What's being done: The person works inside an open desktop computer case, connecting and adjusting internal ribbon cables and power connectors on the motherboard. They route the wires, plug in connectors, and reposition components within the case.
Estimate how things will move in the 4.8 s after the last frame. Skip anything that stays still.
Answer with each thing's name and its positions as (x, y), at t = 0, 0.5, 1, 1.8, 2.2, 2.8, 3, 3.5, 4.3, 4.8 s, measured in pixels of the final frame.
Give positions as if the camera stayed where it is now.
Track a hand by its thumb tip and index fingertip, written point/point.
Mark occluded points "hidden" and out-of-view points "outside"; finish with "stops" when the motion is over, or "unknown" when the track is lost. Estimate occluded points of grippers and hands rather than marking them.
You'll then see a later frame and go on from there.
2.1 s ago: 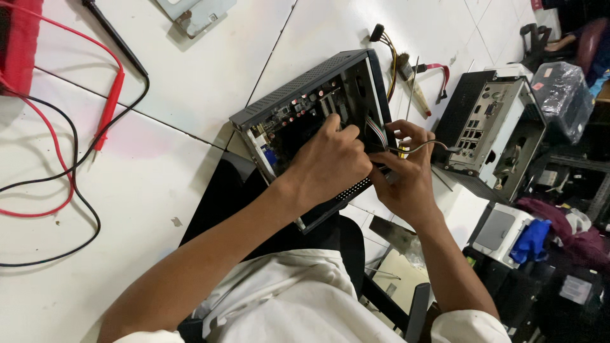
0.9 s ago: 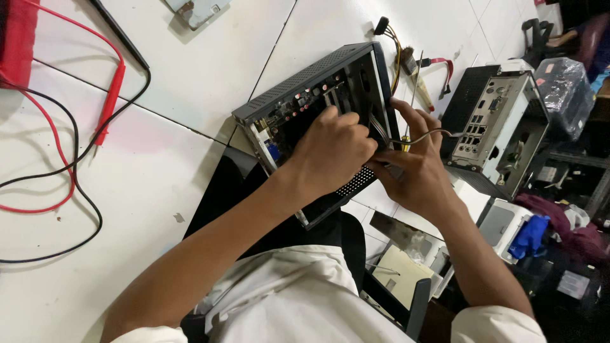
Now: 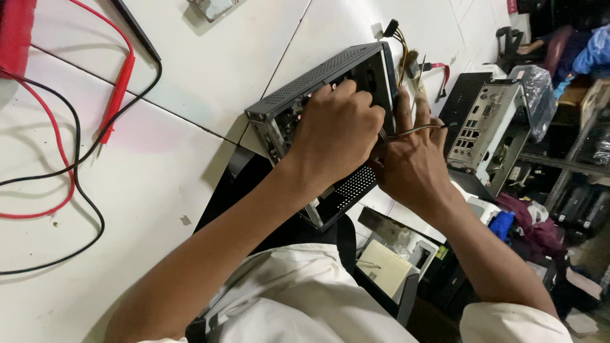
multicolored ribbon cable with black connector: (400, 134) (404, 129) (406, 132) (408, 131) (409, 133) (410, 135) (412, 137) (410, 133) (409, 142) (387, 158)
left hand: (370, 127)/(365, 128) (366, 124)/(367, 131) (368, 124)/(369, 134) (369, 124)/(372, 132) (366, 121)/(371, 131) (368, 119)/(371, 131) (365, 117)/(369, 133) (394, 102)/(371, 126) (370, 117)/(365, 137) (358, 137)/(355, 154)
right hand: (370, 165)/(384, 151) (373, 167)/(389, 127) (367, 167)/(375, 129) (374, 172)/(382, 127) (371, 174)/(385, 124) (379, 180)/(377, 140) (378, 177)/(375, 142) (373, 171)/(371, 116) (377, 168)/(376, 171) (408, 159)/(405, 155)

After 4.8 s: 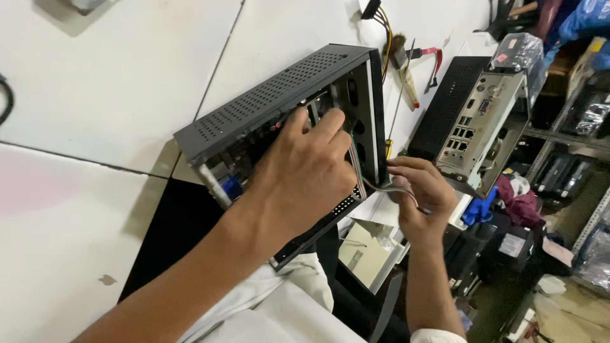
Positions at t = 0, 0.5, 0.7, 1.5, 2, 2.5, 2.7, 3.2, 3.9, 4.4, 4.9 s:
open black mini computer case with motherboard: (294, 146) (287, 148) (286, 148) (296, 150) (304, 149) (307, 147) (309, 147) (318, 143) (313, 145) (294, 154) (294, 155)
multicolored ribbon cable with black connector: (367, 184) (374, 185) (377, 183) (370, 199) (369, 200) (365, 203) (370, 200) (375, 196) (368, 215) (355, 218) (350, 222)
left hand: (331, 157)/(328, 179) (339, 162)/(333, 188) (354, 170)/(348, 199) (361, 178)/(351, 185) (361, 175)/(348, 196) (355, 177)/(343, 196) (362, 174)/(350, 193) (370, 178)/(364, 185) (364, 180)/(355, 191) (357, 181)/(351, 179) (352, 180)/(342, 182)
right hand: (393, 179)/(389, 171) (393, 182)/(376, 179) (390, 182)/(375, 179) (391, 181)/(374, 176) (390, 182)/(374, 178) (389, 181)/(374, 178) (388, 180)/(375, 179) (390, 180)/(377, 180) (387, 179)/(378, 179) (387, 179)/(376, 178) (398, 188)/(398, 185)

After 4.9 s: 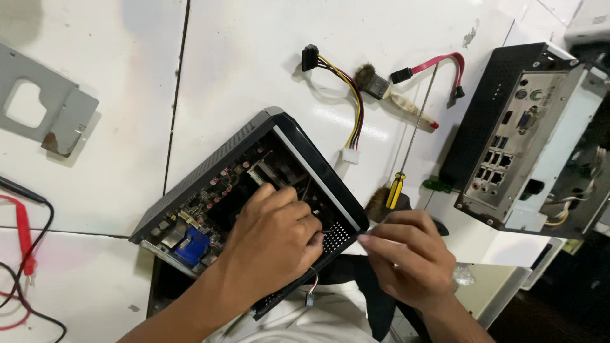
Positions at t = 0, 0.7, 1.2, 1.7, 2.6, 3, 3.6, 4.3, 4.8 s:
open black mini computer case with motherboard: (254, 210) (249, 209) (253, 205) (263, 196) (252, 207) (255, 206) (257, 201) (252, 208) (251, 209)
multicolored ribbon cable with black connector: (315, 276) (315, 274) (317, 268) (299, 196) (279, 207) (278, 208) (326, 265) (328, 264) (272, 200)
left hand: (321, 230)/(311, 231) (318, 226)/(305, 242) (327, 220)/(315, 230) (338, 225)/(316, 253) (310, 242)/(314, 253) (318, 232)/(321, 251) (329, 230)/(331, 234) (312, 237)/(317, 251) (325, 240)/(322, 251)
right hand: (364, 243)/(361, 239) (348, 238)/(330, 225) (350, 237)/(328, 226) (411, 227)/(393, 220) (394, 228)/(380, 217) (394, 229)/(381, 218) (393, 230)/(381, 218) (360, 229)/(363, 206) (362, 230)/(358, 202)

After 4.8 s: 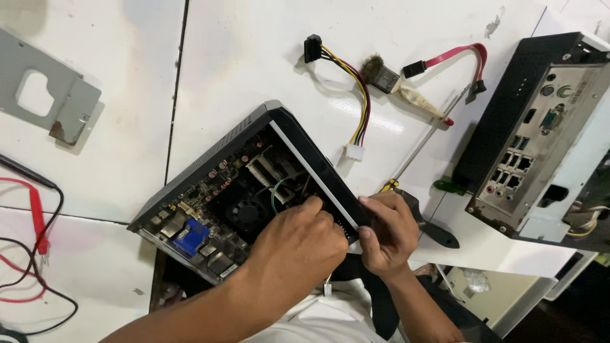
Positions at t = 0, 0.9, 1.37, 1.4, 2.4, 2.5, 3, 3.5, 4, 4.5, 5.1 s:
open black mini computer case with motherboard: (254, 202) (253, 199) (252, 200) (252, 200) (255, 200) (255, 200) (255, 202) (255, 200) (258, 202) (260, 197) (266, 198)
multicolored ribbon cable with black connector: (276, 193) (277, 195) (276, 195) (276, 195) (275, 197) (275, 196) (274, 197) (273, 196) (335, 257) (283, 172) (287, 171)
left hand: (327, 236)/(324, 248) (315, 244)/(346, 213) (322, 240)/(345, 212) (325, 237)/(345, 212) (329, 245)/(351, 210) (328, 250)/(352, 209) (335, 239)/(350, 214) (351, 235)/(351, 212) (326, 219)/(342, 199) (327, 198)/(338, 155) (326, 190)/(332, 151)

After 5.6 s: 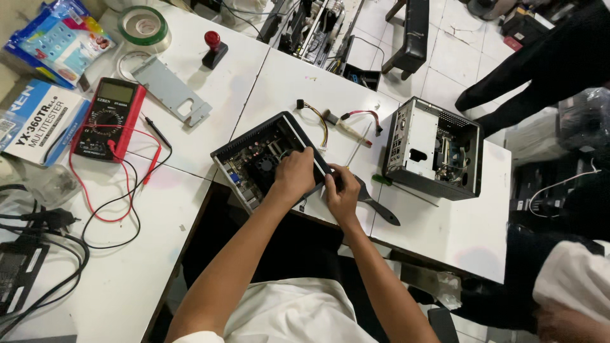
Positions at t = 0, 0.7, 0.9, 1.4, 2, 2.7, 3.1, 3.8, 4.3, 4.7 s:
open black mini computer case with motherboard: (272, 164) (272, 166) (272, 166) (272, 165) (270, 166) (271, 166) (270, 164) (273, 174) stops
multicolored ribbon cable with black connector: (284, 155) (299, 202) (302, 186) (304, 190) (297, 172) (310, 181) (300, 163) (283, 159) stops
left hand: (306, 172)/(308, 162) (304, 174)/(307, 167) (307, 175)/(309, 168) (309, 186)/(314, 185) (308, 175)/(317, 167) (318, 186)/(327, 180) (307, 176)/(311, 171) (286, 143)/(289, 139) (286, 148)/(287, 148) (290, 153)/(291, 151)
right hand: (328, 172)/(327, 165) (327, 174)/(327, 166) (327, 174)/(326, 166) (327, 173)/(326, 165) (326, 176)/(326, 167) (327, 176)/(326, 167) (328, 176)/(326, 168) (328, 176)/(327, 167) (314, 193)/(325, 167) (316, 191)/(326, 168)

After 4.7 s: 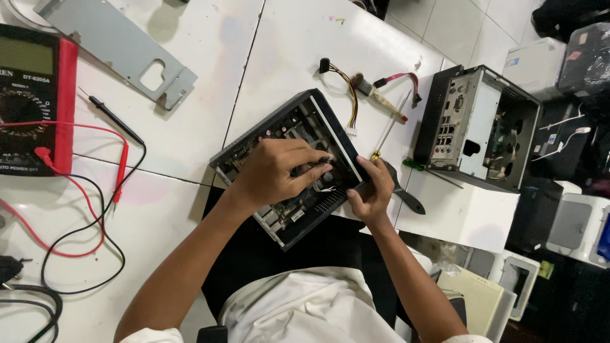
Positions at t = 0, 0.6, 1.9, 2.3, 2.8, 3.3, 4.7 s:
multicolored ribbon cable with black connector: (320, 173) (320, 177) (306, 140) (306, 140) (301, 139) (306, 137) (312, 149)
left hand: (330, 163)/(329, 157) (331, 172)/(332, 165) (277, 124)/(284, 116) (272, 122)/(284, 123) (268, 109)/(275, 110) (287, 114)/(292, 108) (306, 138)/(315, 133)
right hand: (348, 193)/(358, 158) (349, 191)/(358, 157) (351, 189)/(358, 156) (353, 186)/(357, 152) (353, 187)/(357, 154) (353, 187)/(357, 155) (361, 178)/(361, 153)

